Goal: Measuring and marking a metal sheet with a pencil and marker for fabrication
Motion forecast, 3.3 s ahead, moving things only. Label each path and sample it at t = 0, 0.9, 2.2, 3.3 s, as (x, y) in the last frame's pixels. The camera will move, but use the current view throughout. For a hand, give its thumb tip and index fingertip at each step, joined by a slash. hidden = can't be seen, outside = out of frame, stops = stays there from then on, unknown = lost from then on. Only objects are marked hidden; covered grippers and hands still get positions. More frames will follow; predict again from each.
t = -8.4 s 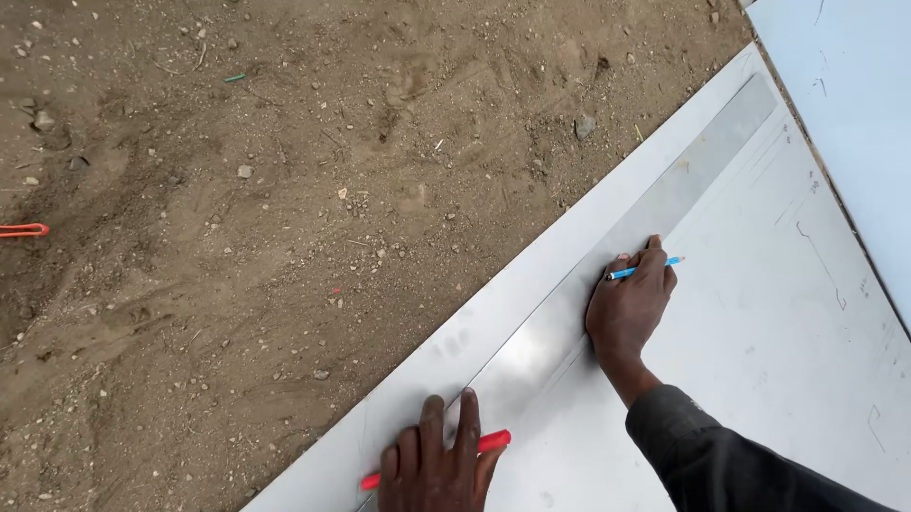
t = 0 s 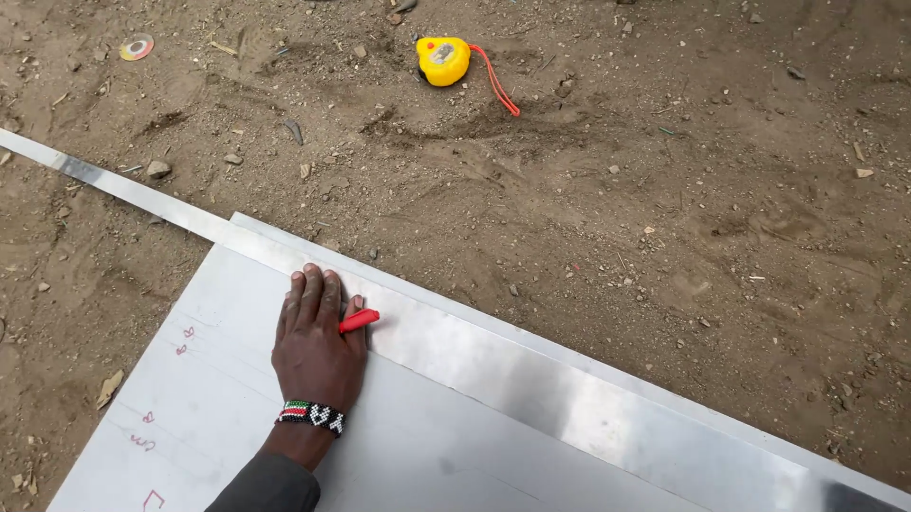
long metal straightedge strip: (413, 334) (209, 245) (224, 251) (231, 251)
blue pencil: hidden (224, 211) (287, 238) (226, 208)
red and white marker: (342, 327) (285, 334) (288, 336) (299, 332)
red marker cap: (362, 319) (322, 319) (324, 319) (337, 317)
left hand: (358, 297)/(332, 270) (313, 292)/(286, 269) (317, 293)/(287, 265) (327, 296)/(295, 267)
right hand: (803, 348)/(771, 353) (213, 215)/(238, 230) (268, 242)/(301, 256) (210, 218)/(227, 225)

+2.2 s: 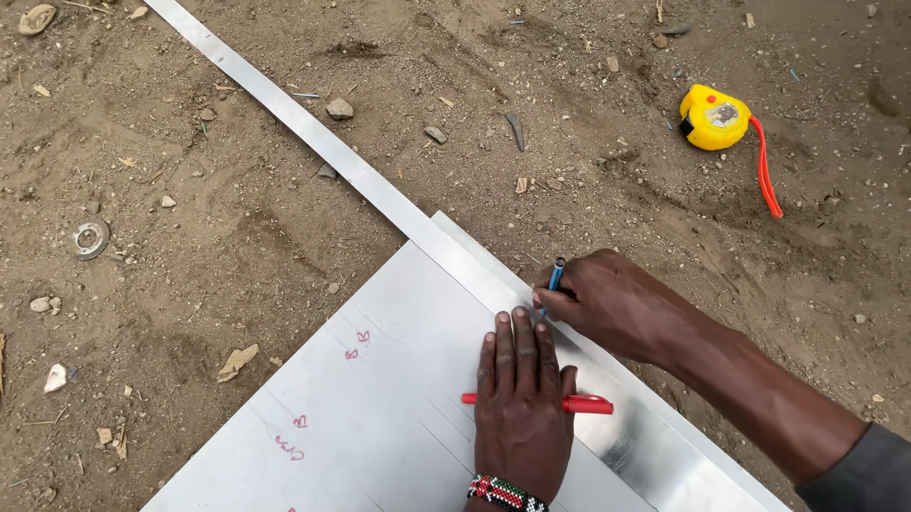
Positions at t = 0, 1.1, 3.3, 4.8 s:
long metal straightedge strip: (463, 267) (489, 280) outside outside
blue pencil: (551, 286) (482, 220) hidden outside
red and white marker: (530, 402) (539, 400) outside outside
red marker cap: (588, 405) (594, 403) outside outside
left hand: (574, 365)/(543, 318) (579, 370)/(552, 324) outside outside
right hand: (532, 285)/(556, 310) (471, 230)/(466, 234) outside outside

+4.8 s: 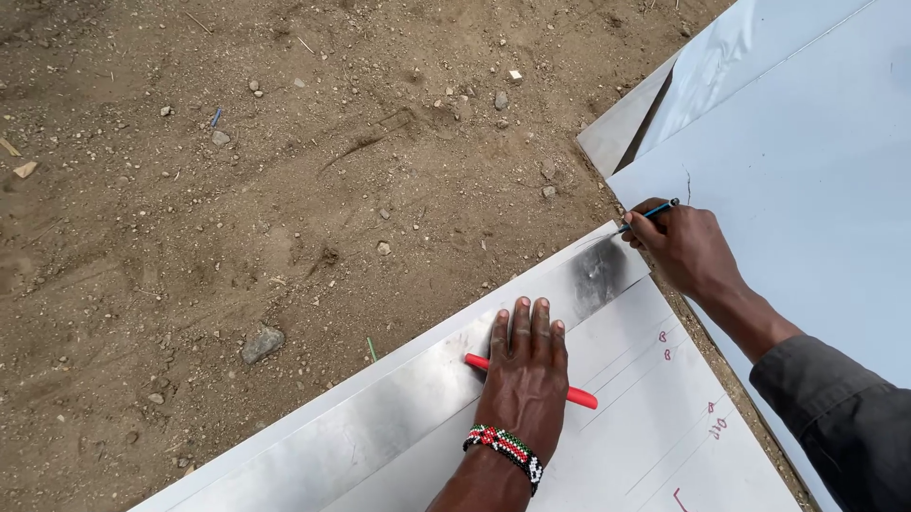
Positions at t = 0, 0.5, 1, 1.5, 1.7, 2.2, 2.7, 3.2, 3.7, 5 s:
long metal straightedge strip: (356, 434) (324, 453) (276, 500) outside outside outside hidden hidden hidden hidden
blue pencil: (648, 216) (523, 284) (502, 295) (556, 396) (582, 474) outside outside outside outside outside
red and white marker: (524, 380) (524, 382) (523, 383) (392, 508) outside outside outside outside outside (641, 238)
red marker cap: (581, 397) (580, 400) (578, 403) (457, 503) outside outside outside outside outside (269, 460)
left hand: (551, 376)/(558, 323) (541, 378)/(556, 320) (540, 367)/(552, 321) (405, 488)/(407, 427) outside outside outside outside outside (267, 445)/(254, 476)
right hand: (632, 216)/(631, 249) (503, 291)/(525, 320) (492, 301)/(504, 311) (550, 404)/(527, 373) (575, 482)/(557, 463) unknown

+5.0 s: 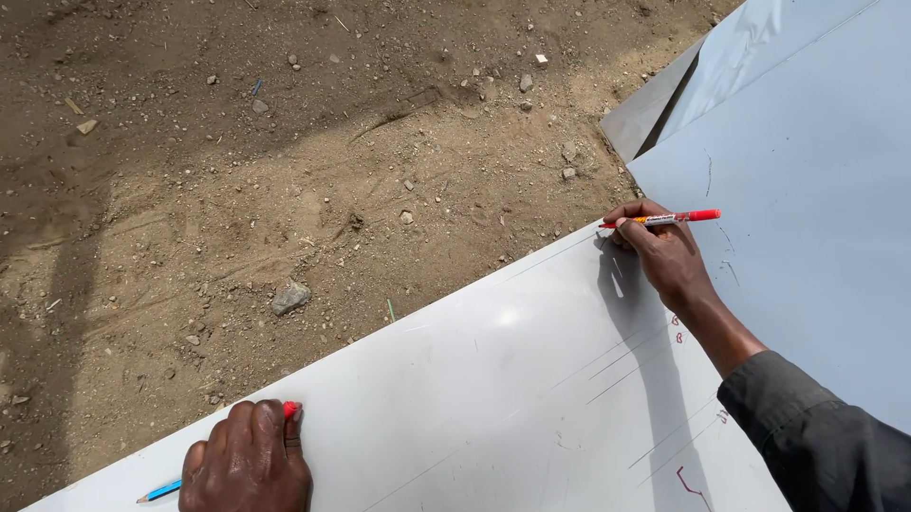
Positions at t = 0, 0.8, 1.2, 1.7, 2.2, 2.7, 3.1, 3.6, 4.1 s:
right hand: (623, 224)/(608, 225) (616, 225)/(608, 228) (616, 225)/(606, 228) (622, 227)/(615, 233) (624, 227)/(616, 237) (626, 223)/(617, 237) (642, 208)/(627, 241) stops

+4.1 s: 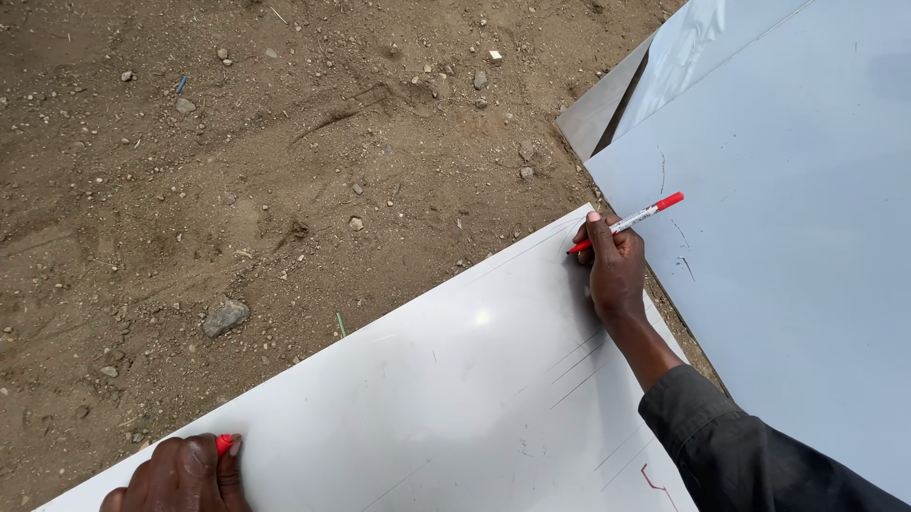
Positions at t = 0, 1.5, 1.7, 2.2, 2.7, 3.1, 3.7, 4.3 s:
right hand: (593, 213)/(578, 245) (591, 215)/(575, 247) (589, 213)/(575, 247) (589, 215)/(576, 247) (588, 215)/(575, 248) (587, 216)/(575, 248) (588, 216)/(575, 249) (561, 217)/(560, 232)

